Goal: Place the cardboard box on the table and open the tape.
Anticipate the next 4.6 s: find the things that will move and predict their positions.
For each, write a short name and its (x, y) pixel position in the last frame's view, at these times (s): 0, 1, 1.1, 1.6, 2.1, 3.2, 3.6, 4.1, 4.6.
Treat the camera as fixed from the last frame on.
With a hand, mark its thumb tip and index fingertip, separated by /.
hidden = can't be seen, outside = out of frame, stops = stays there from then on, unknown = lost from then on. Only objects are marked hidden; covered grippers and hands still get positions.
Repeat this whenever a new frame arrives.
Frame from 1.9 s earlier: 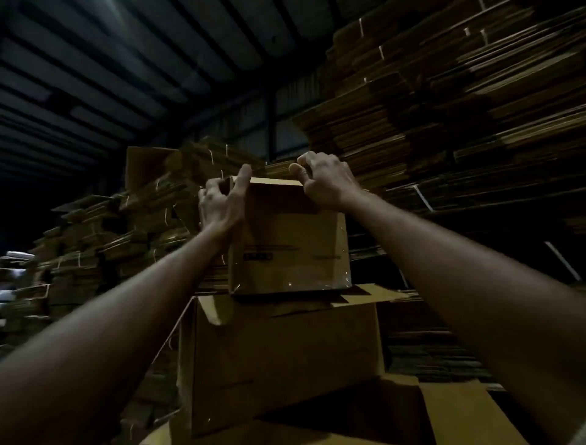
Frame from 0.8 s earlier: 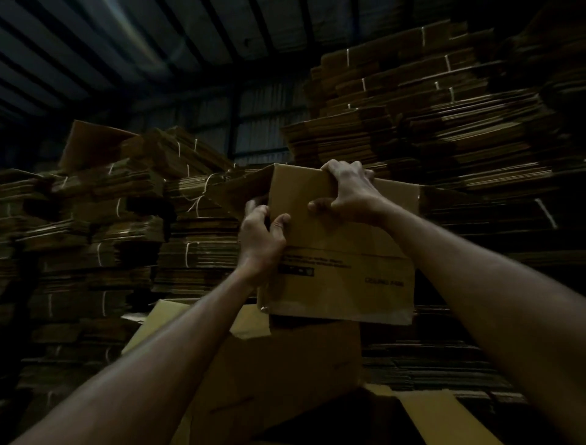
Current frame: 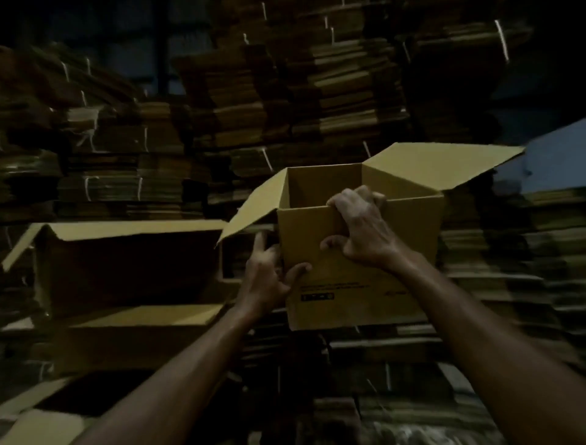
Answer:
brown cardboard box: (362, 246) outside outside outside outside outside outside outside outside
long clear tape strip: hidden hidden hidden hidden (367, 398) outside outside stops
left hand: (310, 264)/(290, 250) outside outside outside outside outside outside outside outside
right hand: (320, 242)/(330, 210) outside outside outside outside outside outside outside outside

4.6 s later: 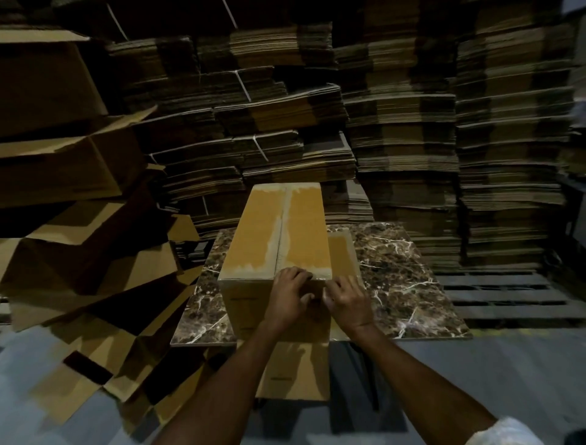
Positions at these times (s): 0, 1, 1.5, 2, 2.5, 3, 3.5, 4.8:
brown cardboard box: (277, 266) (277, 266) (277, 266) (277, 266) (277, 266) (277, 266) (289, 251) (293, 251)
short clear tape strip: (270, 279) (270, 279) (270, 279) (270, 279) (270, 279) (270, 279) (314, 293) (316, 290)
left hand: (312, 295)/(310, 274) (313, 292)/(308, 280) (313, 288)/(310, 276) (312, 289)/(310, 276) (313, 291)/(310, 279) (322, 307)/(319, 301) (311, 297)/(316, 273) (309, 300)/(315, 275)
right hand: (328, 289)/(331, 288) (329, 286)/(325, 280) (316, 300)/(332, 297) (322, 300)/(326, 301) (323, 297)/(332, 296) (332, 311)/(330, 298) (338, 293)/(331, 289) (331, 288)/(327, 291)

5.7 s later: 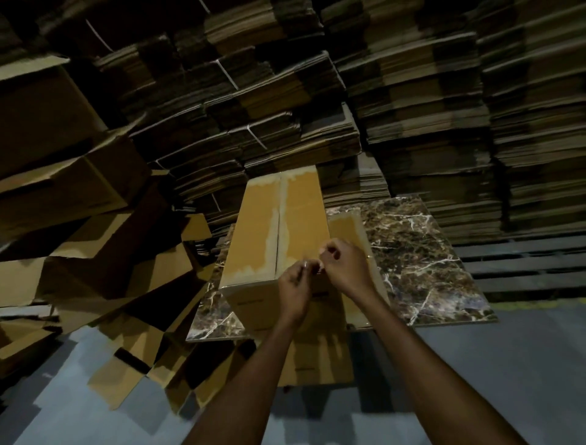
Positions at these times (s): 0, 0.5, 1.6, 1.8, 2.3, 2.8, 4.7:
brown cardboard box: (282, 254) (273, 256) (274, 258) (273, 259) (267, 262) (275, 262) (274, 260)
short clear tape strip: (311, 265) (247, 276) (225, 290) hidden hidden hidden hidden
left hand: (308, 262)/(320, 264) (215, 256)/(221, 246) (197, 279)/(191, 290) (174, 272)/(185, 283) (258, 290)/(255, 272) (256, 292)/(254, 281) (255, 295)/(258, 281)
right hand: (324, 250)/(322, 252) (316, 282)/(304, 269) (299, 286)/(290, 268) (293, 288)/(288, 268) (304, 294)/(304, 287) (294, 297)/(299, 291) (292, 294)/(290, 291)

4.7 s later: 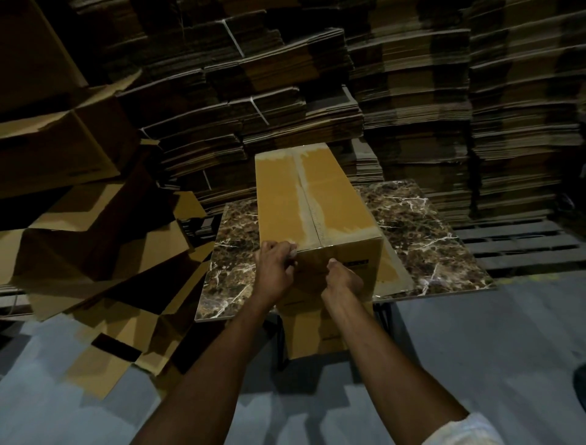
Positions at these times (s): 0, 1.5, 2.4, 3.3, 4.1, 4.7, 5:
brown cardboard box: (315, 229) (320, 240) (316, 238) (322, 241) (350, 231) (345, 222) (338, 221)
long clear tape strip: (308, 200) (317, 244) (333, 229) (329, 206) (365, 203) (394, 189) (373, 195)
left hand: (290, 266)/(294, 252) (314, 276)/(311, 259) (292, 269)/(294, 259) (296, 276)/(264, 230) (350, 249)/(323, 204) (355, 185)/(350, 192) (377, 203)/(371, 204)
right hand: (331, 264)/(329, 262) (325, 249)/(323, 240) (354, 217)/(347, 213) (335, 205)/(329, 210) (338, 200)/(343, 207) (414, 158)/(416, 164) (378, 190)/(384, 179)

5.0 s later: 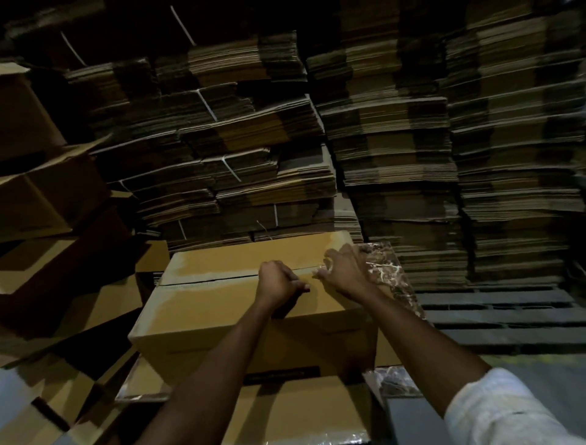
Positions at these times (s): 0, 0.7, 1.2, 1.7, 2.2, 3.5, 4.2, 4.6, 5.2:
brown cardboard box: (261, 307) (257, 309) (267, 311) (276, 315) (310, 287) (304, 291) stops
long clear tape strip: (328, 266) (358, 257) (349, 267) (375, 277) (356, 300) hidden hidden (355, 288) (355, 288)
left hand: (309, 287)/(301, 289) (285, 274)/(288, 269) (320, 281)/(314, 269) (324, 290)/(325, 281) (277, 279)/(274, 288) (289, 319)/(298, 304) (288, 317)/(297, 305) (288, 319)/(297, 306) (286, 318)/(287, 308)
right hand: (316, 270)/(328, 257) (367, 247)/(366, 251) (343, 266)/(359, 260) (374, 274)/(377, 271) (347, 306)/(353, 305) (326, 307)/(326, 310) (333, 314)/(330, 303) (303, 324)/(300, 322) (324, 332)/(312, 313)

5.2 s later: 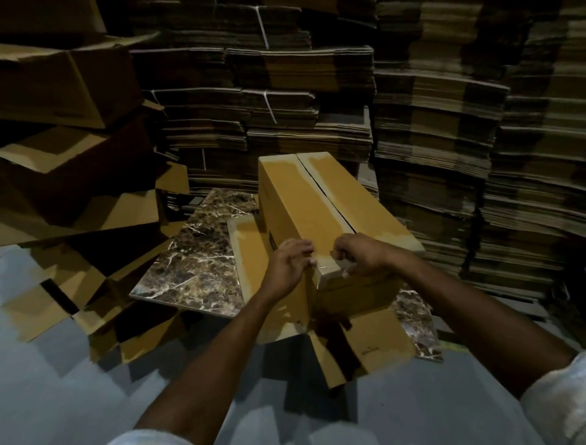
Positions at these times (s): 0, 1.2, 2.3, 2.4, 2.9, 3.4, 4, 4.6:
brown cardboard box: (331, 237) (313, 236) (321, 235) (324, 237) (330, 233) (340, 233) (343, 235) (326, 233)
long clear tape strip: (382, 246) (382, 246) (382, 246) (382, 246) (382, 246) (382, 246) (377, 250) (395, 249)
left hand: (312, 257)/(315, 248) (307, 284)/(313, 281) (307, 286)/(315, 293) (310, 283)/(318, 291) (324, 265)/(326, 270) (326, 278)/(324, 253) (345, 272)/(327, 260) (312, 267)/(304, 251)
right hand: (345, 277)/(338, 258) (336, 287)/(339, 264) (337, 285)/(337, 266) (339, 285)/(338, 266) (326, 278)/(326, 267) (352, 263)/(346, 260) (392, 232)/(390, 242) (401, 245)/(394, 243)

